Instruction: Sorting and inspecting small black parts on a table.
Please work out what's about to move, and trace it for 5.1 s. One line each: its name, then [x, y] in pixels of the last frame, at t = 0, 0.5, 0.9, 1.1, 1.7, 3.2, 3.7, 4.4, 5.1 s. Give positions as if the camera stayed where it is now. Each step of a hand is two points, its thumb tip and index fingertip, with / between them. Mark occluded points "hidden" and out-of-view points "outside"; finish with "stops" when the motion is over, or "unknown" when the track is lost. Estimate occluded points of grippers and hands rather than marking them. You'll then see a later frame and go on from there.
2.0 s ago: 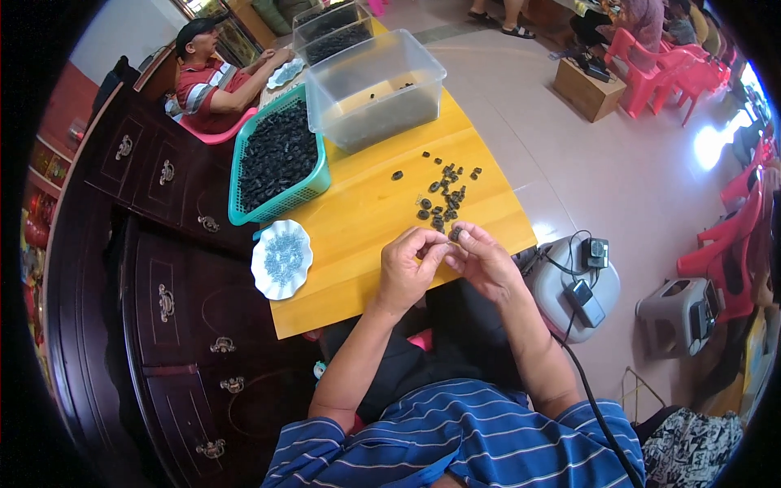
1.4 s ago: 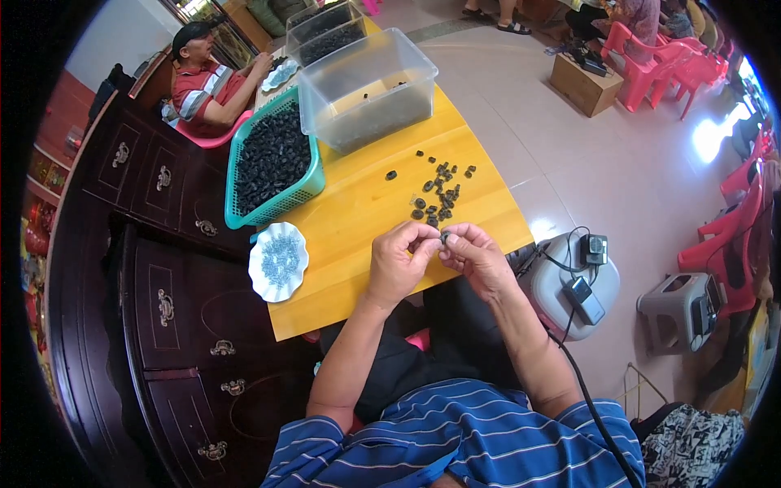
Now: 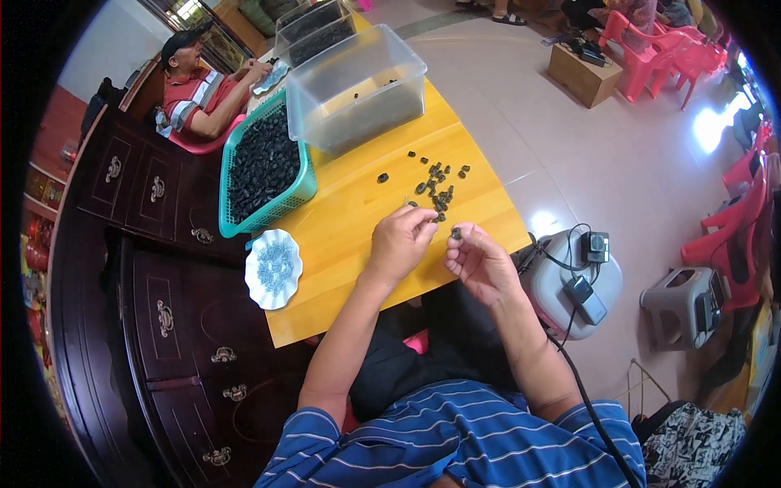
black oval plastic part: [456, 233] [464, 227] [452, 231] [445, 233] [435, 248] [430, 251] [429, 258] [410, 301] hidden
left hand: [433, 226]/[432, 216] [445, 223]/[442, 217] [425, 229]/[428, 225] [428, 236]/[430, 232] [426, 246]/[428, 245] [431, 256]/[430, 238] [431, 264]/[428, 246] [399, 301]/[401, 295] [390, 249]/[384, 236]
right hand: [466, 231]/[458, 229] [475, 225]/[468, 223] [462, 231]/[455, 222] [454, 234]/[448, 224] [441, 248]/[435, 241] [443, 245]/[433, 248] [436, 250]/[430, 254] [414, 291]/[416, 297] [430, 274]/[438, 272]

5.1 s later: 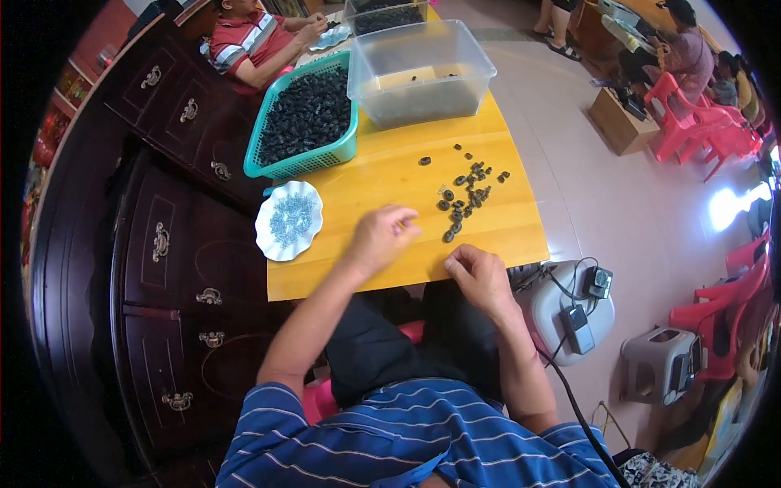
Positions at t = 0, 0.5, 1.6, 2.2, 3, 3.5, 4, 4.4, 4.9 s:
black oval plastic part: [448, 237] [436, 230] [464, 247] [459, 252] [458, 258] [462, 255] [466, 253] [470, 249] [464, 255]
left hand: [415, 230]/[412, 216] [441, 237]/[435, 228] [437, 196]/[437, 185] [425, 198]/[422, 197] [452, 244]/[449, 241] [455, 240]/[449, 242] [455, 245]/[455, 239] [444, 216]/[445, 210] [452, 196]/[455, 189]
right hand: [449, 264]/[455, 264] [465, 249]/[468, 249] [470, 236]/[463, 245] [465, 240]/[460, 248] [463, 243]/[455, 250] [464, 245]/[462, 247] [470, 239]/[465, 245] [475, 236]/[467, 241] [465, 242]/[460, 248]

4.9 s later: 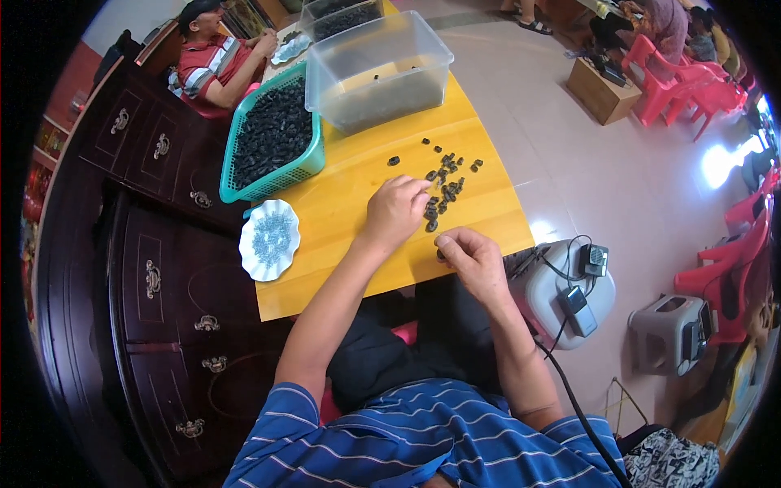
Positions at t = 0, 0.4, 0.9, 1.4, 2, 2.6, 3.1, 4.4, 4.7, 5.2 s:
black oval plastic part: [441, 254] [437, 258] [436, 245] [433, 245] [442, 242] [437, 241] [450, 232] [453, 229] [445, 233] [442, 236]
left hand: [424, 194]/[427, 185] [428, 246]/[434, 236] [411, 240]/[413, 237] [421, 245]/[421, 241] [415, 245]/[415, 241] [425, 245]/[424, 240] [433, 234]/[433, 226] [427, 225]/[428, 221] [428, 230]/[431, 225] [430, 236]/[432, 230]
right hand: [442, 240]/[439, 247] [440, 241]/[436, 250] [443, 242]/[436, 236] [444, 242]/[436, 234] [447, 237]/[440, 233] [447, 239]/[440, 234] [461, 230]/[453, 227] [462, 227]/[458, 223] [453, 232]/[448, 227] [450, 234]/[446, 230]

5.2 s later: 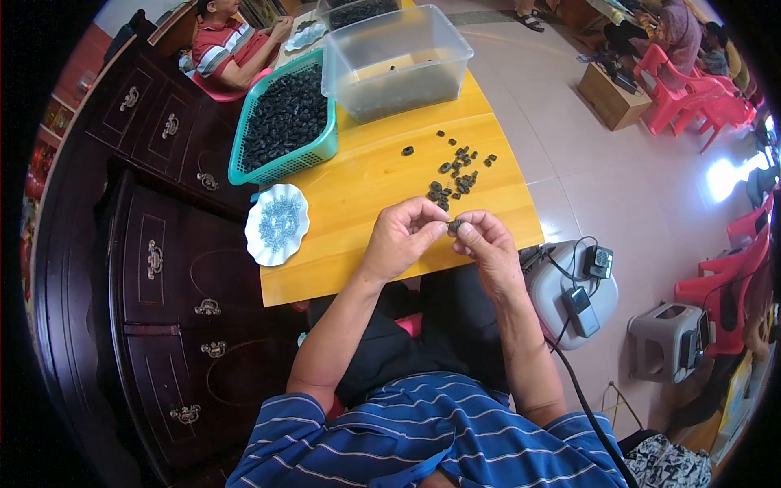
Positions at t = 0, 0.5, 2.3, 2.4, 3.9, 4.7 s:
black oval plastic part: [455, 227] [447, 236] [428, 255] [428, 253] [434, 246] hidden
left hand: [443, 226]/[445, 220] [438, 235]/[439, 232] [421, 257]/[426, 246] [420, 255]/[427, 241] [435, 252]/[434, 234] [301, 167]/[296, 145]
right hand: [463, 226]/[459, 221] [450, 236]/[451, 234] [431, 258]/[435, 256] [431, 257]/[435, 254] [441, 240]/[435, 241] [437, 246]/[432, 242]

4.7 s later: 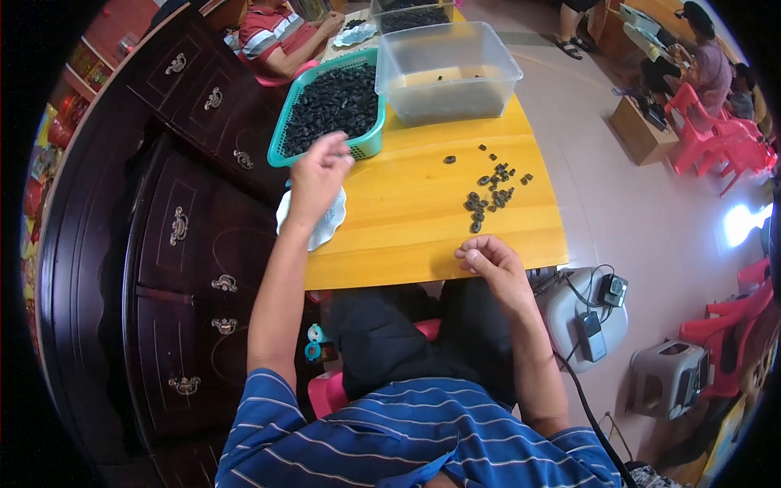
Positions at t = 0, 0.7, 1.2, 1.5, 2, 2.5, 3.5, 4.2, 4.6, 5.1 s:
black oval plastic part: [476, 227] [476, 227] [476, 227] [480, 227] [488, 228] [495, 229] [500, 230] [503, 229] [501, 230] [482, 236]
left hand: [348, 159]/[344, 137] [475, 239]/[476, 221] [484, 241]/[479, 226] [482, 235]/[478, 229] [485, 240]/[493, 229] [480, 196]/[477, 193] [474, 197]/[473, 194] [485, 199]/[485, 197] [482, 209]/[478, 204] [474, 232]/[471, 227]
right hand: [471, 253]/[465, 248] [532, 226]/[527, 224] [529, 227]/[523, 223] [526, 224]/[522, 222] [503, 230]/[497, 234] [508, 232]/[504, 220] [513, 231]/[507, 220] [516, 231]/[510, 220] [515, 231]/[508, 219] [491, 237]/[490, 228]

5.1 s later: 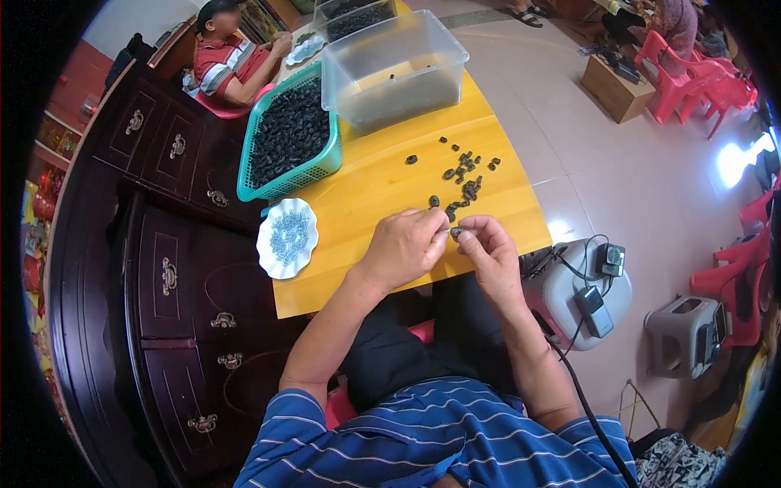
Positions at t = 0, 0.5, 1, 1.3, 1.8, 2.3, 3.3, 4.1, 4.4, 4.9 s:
black oval plastic part: [456, 233] [457, 236] [456, 236] [458, 234] [453, 237] [458, 237] [453, 236] [449, 240] [446, 244] [442, 253]
small black plastic insert: hidden hidden hidden hidden hidden hidden hidden [422, 235] [431, 243] [435, 254]
left hand: [443, 233]/[438, 228] [443, 238]/[440, 234] [443, 238]/[439, 234] [443, 238]/[439, 234] [440, 244]/[433, 239] [448, 242]/[446, 230] [461, 185]/[455, 183] [418, 237]/[418, 231] [426, 243]/[427, 236] [430, 256]/[430, 251]
right hand: [462, 234]/[461, 224] [462, 236]/[461, 228] [460, 239]/[458, 230] [463, 234]/[461, 227] [458, 242]/[458, 234] [464, 236]/[460, 231] [466, 235]/[459, 228] [457, 241]/[452, 232] [453, 243]/[449, 237] [446, 255]/[444, 247]

